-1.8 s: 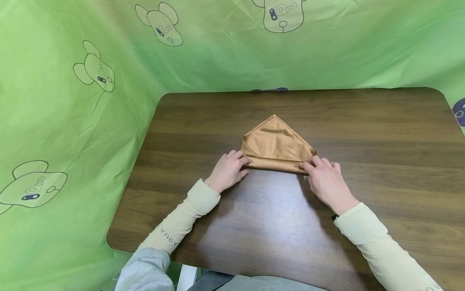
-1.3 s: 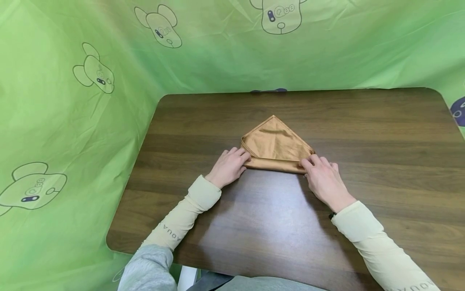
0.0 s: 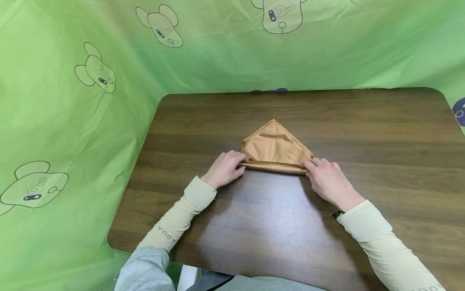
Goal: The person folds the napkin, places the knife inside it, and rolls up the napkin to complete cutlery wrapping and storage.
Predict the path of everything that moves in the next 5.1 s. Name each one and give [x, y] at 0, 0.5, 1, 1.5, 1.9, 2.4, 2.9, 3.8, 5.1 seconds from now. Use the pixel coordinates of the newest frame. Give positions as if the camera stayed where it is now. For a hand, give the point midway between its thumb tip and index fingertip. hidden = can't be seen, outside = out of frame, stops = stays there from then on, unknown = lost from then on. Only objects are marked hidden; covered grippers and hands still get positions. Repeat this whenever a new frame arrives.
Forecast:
left hand: [251, 166] [250, 162] [249, 159] [249, 158] [248, 156] [248, 156] [250, 158] [261, 163] [255, 158]
right hand: [311, 171] [312, 166] [311, 163] [311, 163] [312, 160] [311, 160] [311, 163] [303, 171] [306, 161]

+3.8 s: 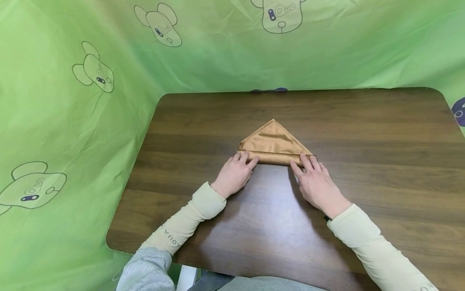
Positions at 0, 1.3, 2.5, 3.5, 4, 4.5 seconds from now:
left hand: [260, 163] [254, 158] [249, 159] [249, 154] [250, 152] [250, 149]
right hand: [303, 171] [306, 161] [310, 164] [311, 163] [309, 159] [309, 154]

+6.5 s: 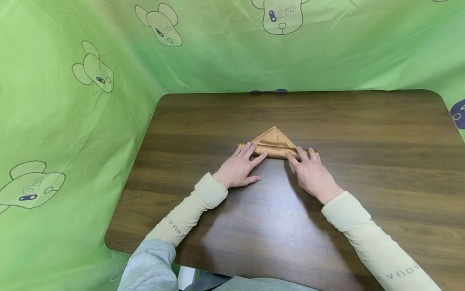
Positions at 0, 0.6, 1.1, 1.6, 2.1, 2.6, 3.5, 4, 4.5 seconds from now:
left hand: [268, 166] [265, 158] [263, 153] [256, 151] [252, 154] [251, 153] [257, 156] [261, 159] [263, 161]
right hand: [298, 162] [298, 157] [299, 156] [304, 159] [306, 162] [308, 161] [302, 163] stops

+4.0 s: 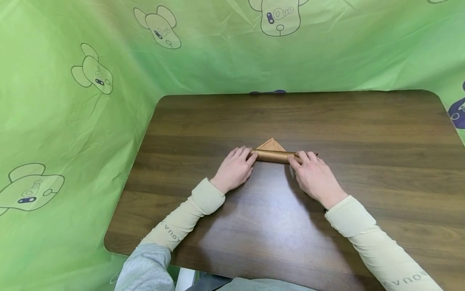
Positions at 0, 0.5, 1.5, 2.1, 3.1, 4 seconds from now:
right hand: [300, 165] [298, 164] [299, 154] [301, 156] [302, 156] [300, 162]

